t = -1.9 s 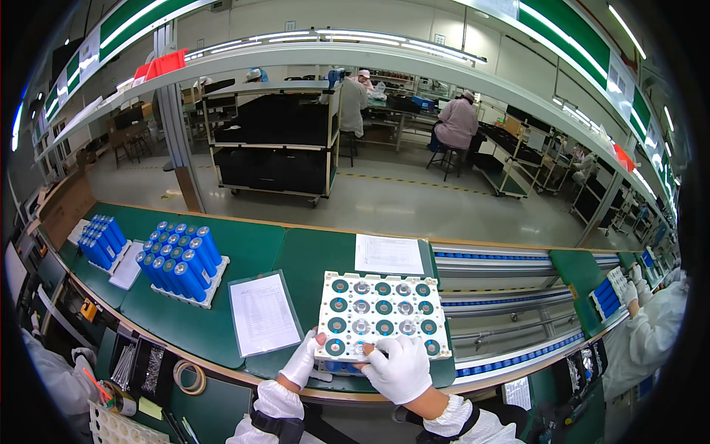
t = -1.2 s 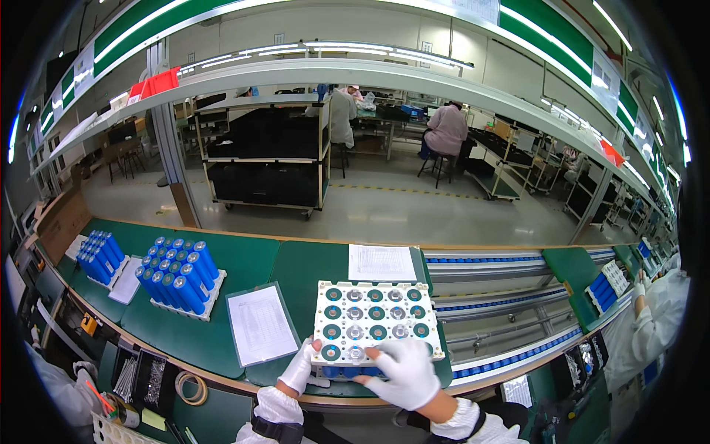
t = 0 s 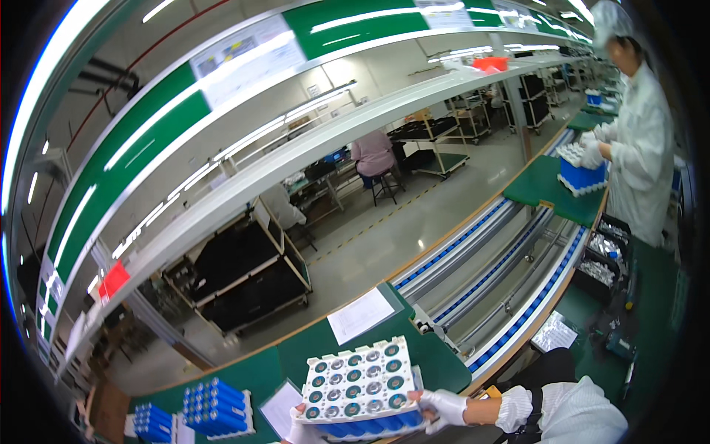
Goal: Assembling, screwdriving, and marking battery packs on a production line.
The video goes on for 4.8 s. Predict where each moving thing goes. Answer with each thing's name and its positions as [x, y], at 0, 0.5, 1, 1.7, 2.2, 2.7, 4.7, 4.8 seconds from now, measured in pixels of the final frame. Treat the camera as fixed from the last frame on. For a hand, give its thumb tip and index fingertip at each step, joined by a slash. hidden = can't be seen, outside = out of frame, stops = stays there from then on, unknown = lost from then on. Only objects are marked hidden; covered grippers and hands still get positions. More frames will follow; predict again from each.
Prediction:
blue battery pack with two white holders: [361, 388] [374, 372] [371, 376] [375, 369] stops
left hand: [304, 395]/[326, 391] [334, 323]/[331, 325] [296, 334]/[294, 336] outside outside [249, 441]/[252, 439] [351, 367]/[346, 361] [351, 367]/[346, 361]
right hand: [408, 398]/[412, 413] [410, 384]/[370, 399] [420, 399]/[408, 414] [435, 406]/[433, 408] [433, 410]/[430, 414] [433, 410]/[431, 413] [439, 417]/[435, 417] [438, 417]/[434, 417]

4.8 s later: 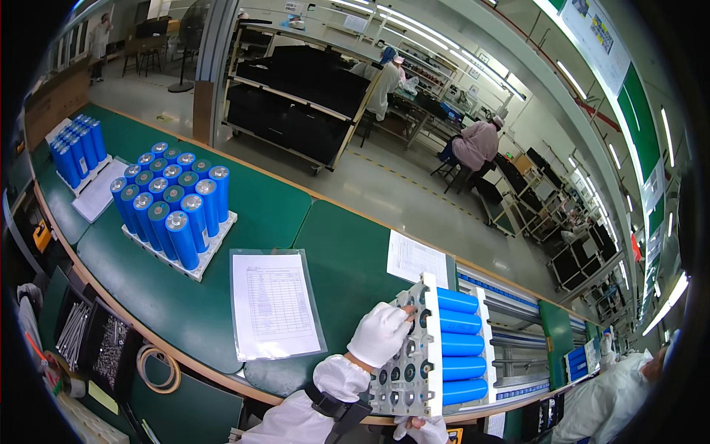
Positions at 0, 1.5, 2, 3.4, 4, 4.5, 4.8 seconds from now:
blue battery pack with two white holders: [438, 350] [438, 350] [438, 350] [426, 342] [421, 341] [435, 347] [437, 348]
teal Makita cordless screwdriver: hidden hidden hidden outside outside [525, 404] [536, 337]
left hand: [410, 322]/[412, 312] [387, 290]/[386, 285] [387, 295]/[385, 291] [383, 296]/[377, 274] [376, 295]/[379, 276] [398, 293]/[386, 276] [411, 308]/[399, 274]
right hand: [414, 425]/[407, 421] [412, 420]/[405, 418] [401, 421]/[393, 414] [432, 440]/[420, 440] outside [549, 426]/[549, 427] [541, 357]/[542, 345]

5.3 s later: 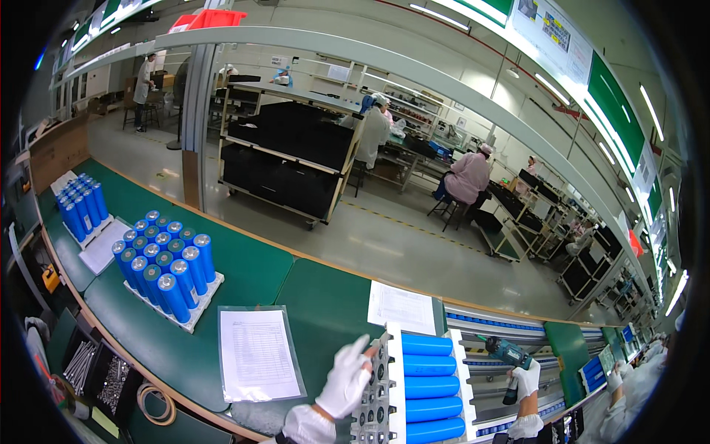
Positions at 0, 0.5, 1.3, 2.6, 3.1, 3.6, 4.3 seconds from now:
blue battery pack with two white holders: [416, 388] [405, 388] [370, 380] [387, 385] [418, 388] stops
teal Makita cordless screwdriver: [509, 354] [503, 361] [509, 365] [486, 363] stops
left hand: [372, 364]/[370, 343] [355, 376]/[354, 364] [301, 349]/[296, 341] [328, 351]/[330, 348] [354, 350]/[364, 340] [354, 359]/[361, 348] [305, 390]/[312, 376]
right hand: [513, 372]/[514, 362] [501, 375]/[507, 366] [485, 373]/[484, 366] [475, 372]/[482, 362] [485, 371]/[488, 361] stops

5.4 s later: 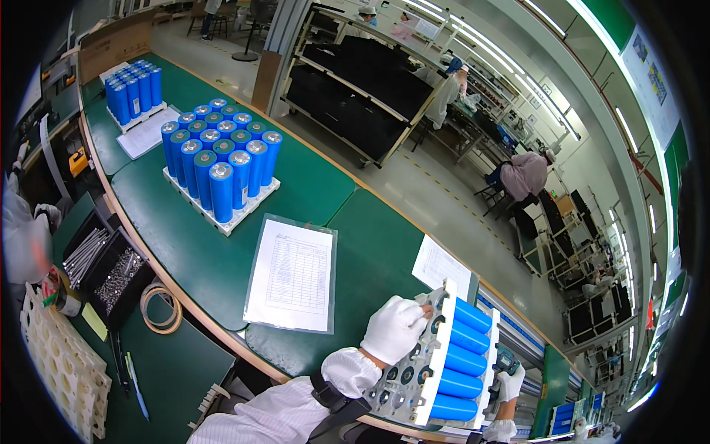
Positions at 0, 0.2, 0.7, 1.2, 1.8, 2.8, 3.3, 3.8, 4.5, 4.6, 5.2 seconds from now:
blue battery pack with two white holders: [444, 361] [442, 359] [442, 359] [443, 358] [444, 359] [442, 361] [441, 360] [397, 338] [403, 348] [411, 351] [399, 340]
teal Makita cordless screwdriver: [506, 363] [506, 363] [505, 363] [507, 366] [509, 367] [506, 362] [494, 356] [492, 343] [484, 346] [482, 345] [522, 367]
left hand: [423, 318]/[425, 311] [417, 325]/[426, 316] [412, 329]/[425, 317] [412, 330]/[427, 316] [422, 324]/[427, 317] [413, 331]/[422, 319] [425, 337]/[419, 316] [379, 307]/[373, 284] [372, 318]/[366, 288] [397, 322]/[383, 304] [333, 321]/[340, 306]
right hand: [500, 375]/[503, 362] [501, 374]/[506, 361] [502, 377]/[506, 365] [504, 380]/[504, 368] [505, 381]/[505, 368] [502, 377]/[506, 365] [514, 362]/[511, 364] [505, 350]/[503, 350] [502, 352]/[493, 351] [500, 352]/[493, 352] [532, 378]/[522, 378]

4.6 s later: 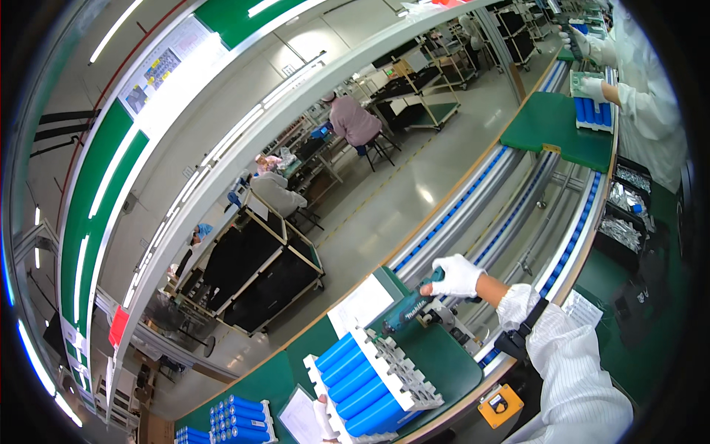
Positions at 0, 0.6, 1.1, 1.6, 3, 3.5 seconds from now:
blue battery pack with two white holders: [366, 387] [365, 384] [351, 387] [357, 385] [353, 388] [346, 389]
teal Makita cordless screwdriver: [410, 307] [452, 263] [461, 326] [452, 335] [440, 387] [433, 397]
left hand: [328, 395]/[331, 387] [314, 425]/[326, 410] outside/[317, 439] outside/[325, 432] [311, 435]/[322, 420] [295, 440]/[305, 423]
right hand: [421, 293]/[440, 279] [470, 253]/[482, 248] [472, 319]/[492, 301] [461, 330]/[483, 313] [460, 402]/[472, 362] [457, 405]/[457, 378]

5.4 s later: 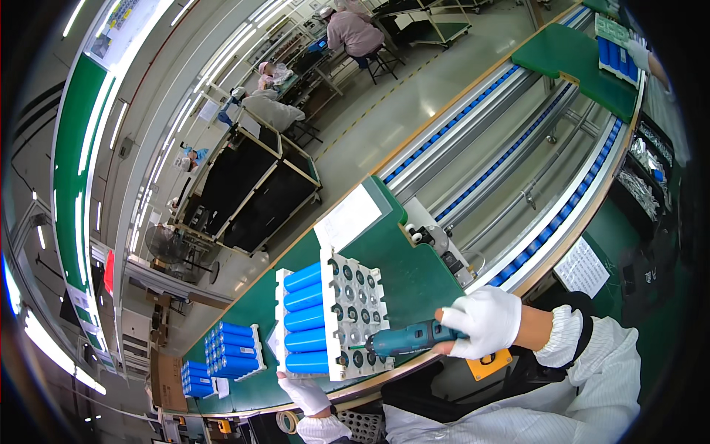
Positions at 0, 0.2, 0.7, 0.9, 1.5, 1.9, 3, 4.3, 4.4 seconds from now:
blue battery pack with two white holders: [330, 316] [329, 315] [329, 318] [327, 316] [338, 315] [327, 305] [356, 296] [363, 299] [361, 297]
teal Makita cordless screwdriver: [413, 337] [410, 336] [413, 341] [410, 336] [457, 309] [638, 285] [646, 358] stops
left hand: [274, 374]/[286, 354] [274, 374]/[286, 355] [273, 375]/[284, 356] [273, 373]/[283, 355] [302, 361]/[316, 359] [321, 374]/[321, 382] [301, 273]/[306, 262] [331, 347]/[321, 338] [338, 345]/[336, 339]
right hand: [438, 348]/[446, 319] [432, 345]/[444, 316] [434, 354]/[449, 325] [430, 345]/[445, 322] [480, 304]/[497, 276] [634, 291]/[647, 293] [389, 373]/[401, 339] [429, 266]/[432, 259] [432, 312]/[435, 293]

